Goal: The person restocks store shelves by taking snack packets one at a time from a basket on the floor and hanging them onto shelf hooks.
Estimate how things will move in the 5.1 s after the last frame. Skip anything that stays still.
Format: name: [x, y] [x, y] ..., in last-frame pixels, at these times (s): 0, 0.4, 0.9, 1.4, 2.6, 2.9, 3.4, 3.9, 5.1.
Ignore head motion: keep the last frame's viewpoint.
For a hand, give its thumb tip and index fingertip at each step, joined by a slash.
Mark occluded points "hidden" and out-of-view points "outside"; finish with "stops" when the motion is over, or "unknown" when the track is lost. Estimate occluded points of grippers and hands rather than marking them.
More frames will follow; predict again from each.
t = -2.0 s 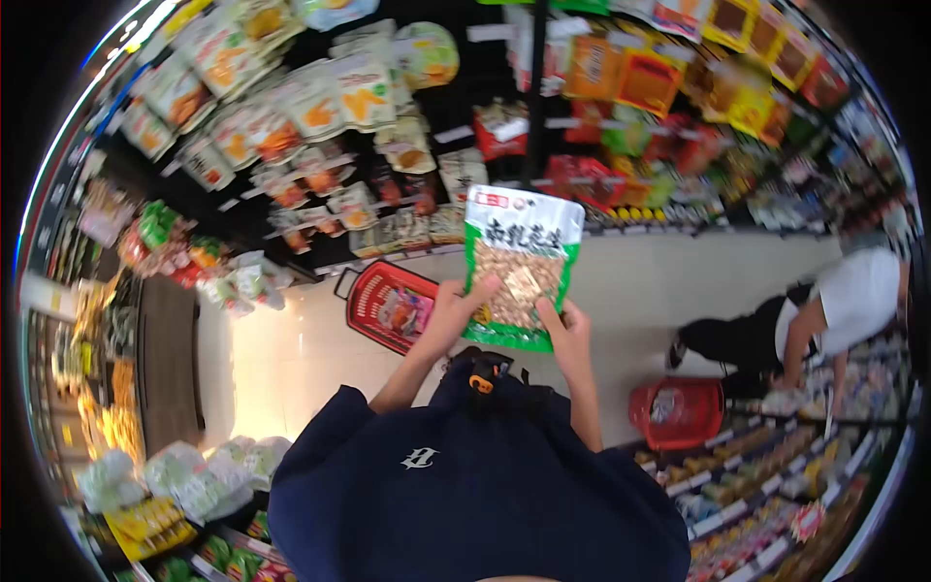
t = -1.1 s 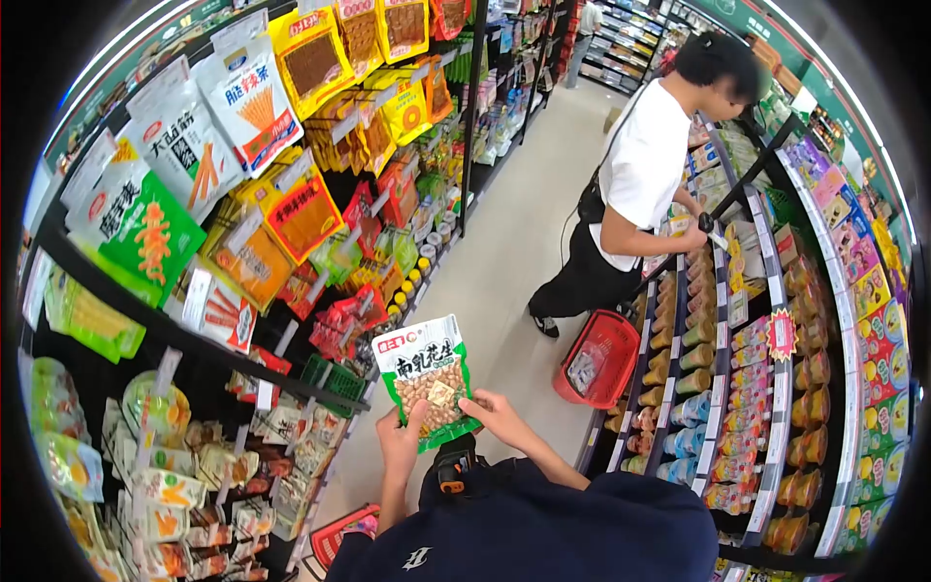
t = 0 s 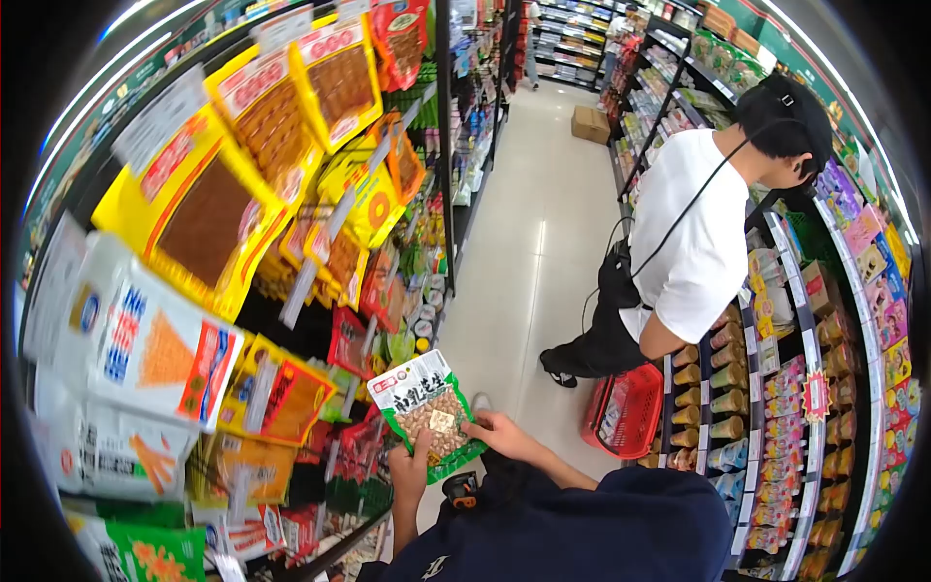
green and white peanut packet: [428, 416] [455, 292] [483, 218] [505, 135] [498, 72] [493, 56] [491, 52] [492, 53] [477, 52]
left hand: [427, 431]/[429, 432] [456, 287]/[451, 298] [485, 201]/[470, 213] [503, 118]/[498, 125] [501, 54]/[499, 56] [496, 42]/[493, 43] [494, 39]/[491, 41] [495, 39]/[493, 41] [499, 60]/[498, 62]
right hand: [465, 425]/[465, 429] [496, 278]/[496, 279] [506, 185]/[500, 189] [535, 121]/[534, 126] [566, 84]/[562, 87] [562, 66]/[559, 69] [542, 56]/[539, 59] stops

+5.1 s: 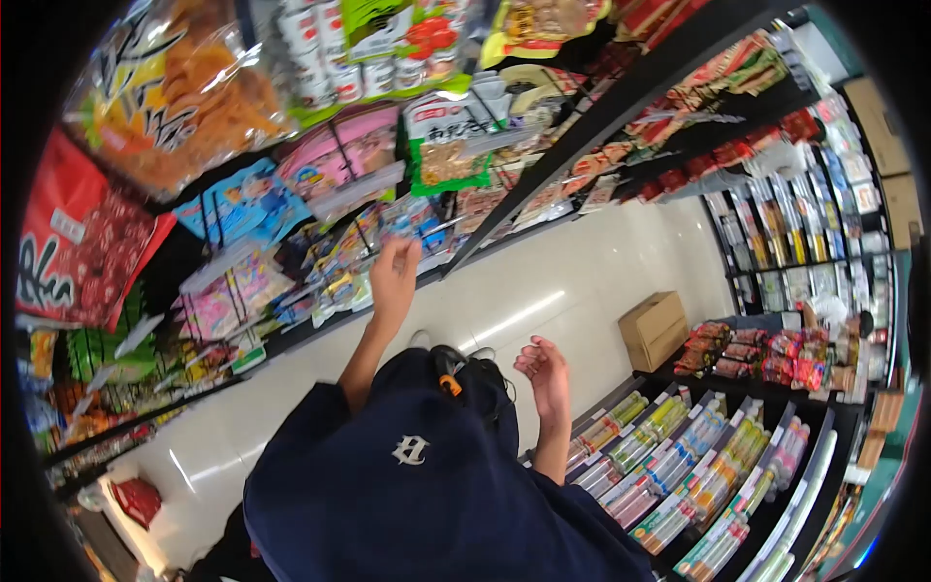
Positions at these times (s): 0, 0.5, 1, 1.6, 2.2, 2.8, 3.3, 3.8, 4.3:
left hand: [418, 247]/[413, 247] [413, 330]/[410, 330] [381, 479]/[377, 473] [338, 549]/[335, 545] outside/[271, 581] [201, 547]/[202, 544] [151, 524]/[154, 524] [130, 537]/[132, 537] [135, 550]/[139, 549]
right hand: [550, 343]/[536, 339] [521, 383]/[507, 379] [526, 534]/[510, 513] unknown

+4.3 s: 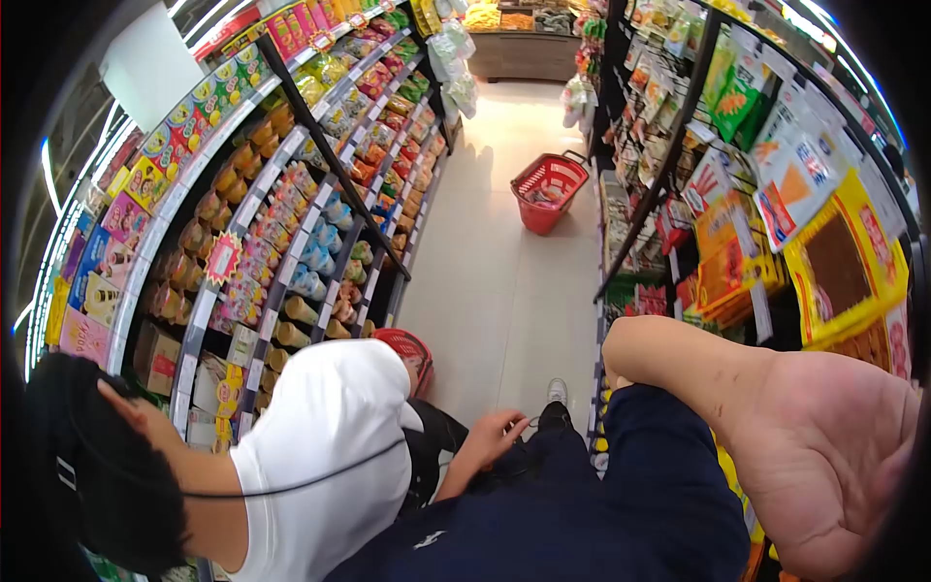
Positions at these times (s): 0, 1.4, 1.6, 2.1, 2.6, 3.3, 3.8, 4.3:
left hand: [527, 423]/[523, 421] [450, 140]/[447, 143] [456, 127]/[454, 131] [468, 88]/[465, 92] [514, 95]/[514, 97] [528, 158]/[526, 159] [532, 182]/[530, 183] [537, 194]/[539, 193]

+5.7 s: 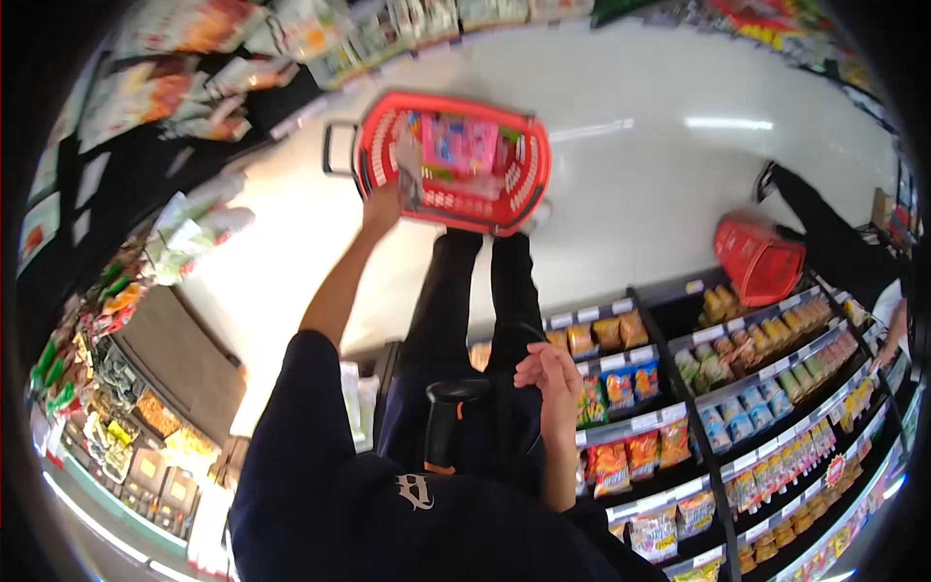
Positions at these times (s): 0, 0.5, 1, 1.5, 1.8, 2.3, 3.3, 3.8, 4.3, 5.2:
white and red roast chicken pouch: [409, 163] [349, 242] [352, 218] [355, 240] [361, 246] [374, 242] [360, 264] [363, 267] [363, 274] [316, 290]
left hand: [402, 193]/[396, 191] [347, 252]/[347, 255] [358, 233]/[361, 227] [355, 252]/[356, 247] [365, 258]/[365, 251] [381, 256]/[376, 246] [368, 274]/[371, 269] [371, 274]/[376, 268] [371, 281]/[376, 275] [321, 308]/[325, 298]
right hand: [551, 350]/[532, 350] outside unknown

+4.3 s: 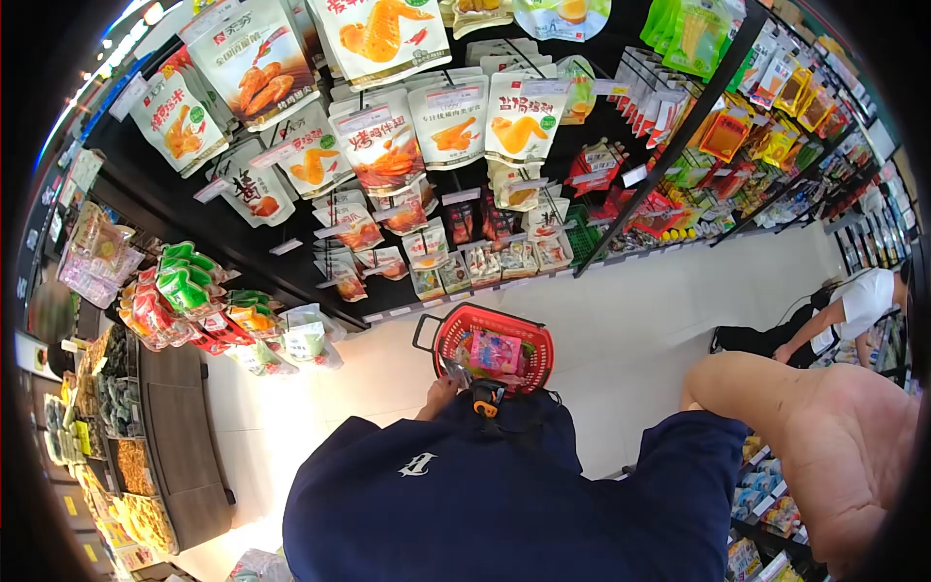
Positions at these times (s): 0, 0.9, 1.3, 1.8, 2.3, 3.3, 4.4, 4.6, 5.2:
white and red roast chicken pouch: [455, 374] [452, 344] [448, 285] [466, 270] [481, 281] [501, 295] [518, 357] [487, 378] [428, 376]
left hand: [458, 381]/[458, 384] [452, 353]/[448, 358] [433, 334]/[439, 332] [437, 353]/[433, 328] [394, 323]/[430, 315] [461, 360]/[466, 341] [455, 333]/[465, 314] [421, 334]/[436, 323] [364, 351]/[372, 344]

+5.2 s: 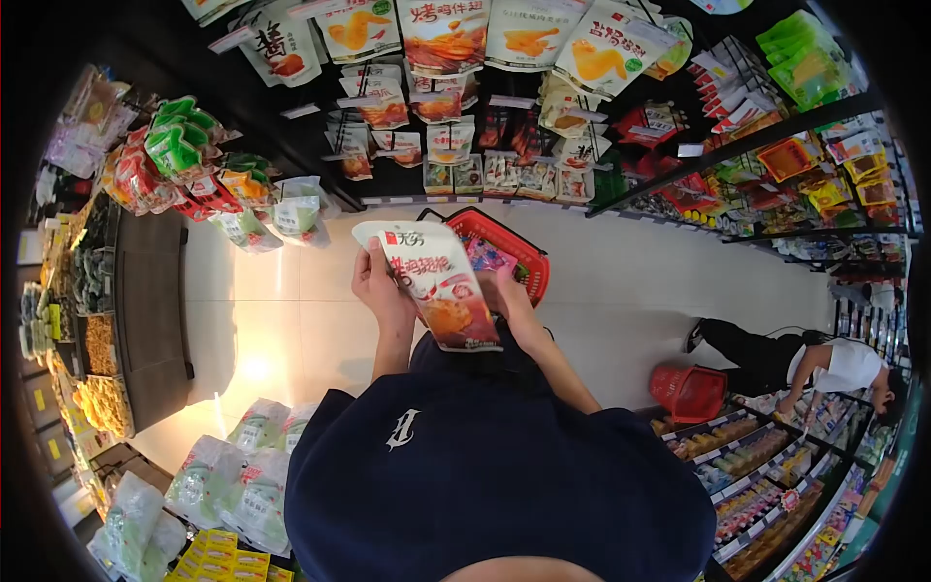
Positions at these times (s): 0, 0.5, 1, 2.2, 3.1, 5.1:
white and red roast chicken pouch: [438, 285] [468, 225] [415, 202] [412, 122] [412, 141] hidden
left hand: [372, 242]/[382, 235] [437, 209]/[444, 224] [392, 182]/[397, 183] [407, 104]/[411, 105] [405, 149]/[406, 150] unknown
right hand: [499, 271]/[462, 280] [604, 264]/[589, 259] [637, 254]/[617, 253] [507, 210]/[482, 210] [509, 276]/[493, 272] unknown

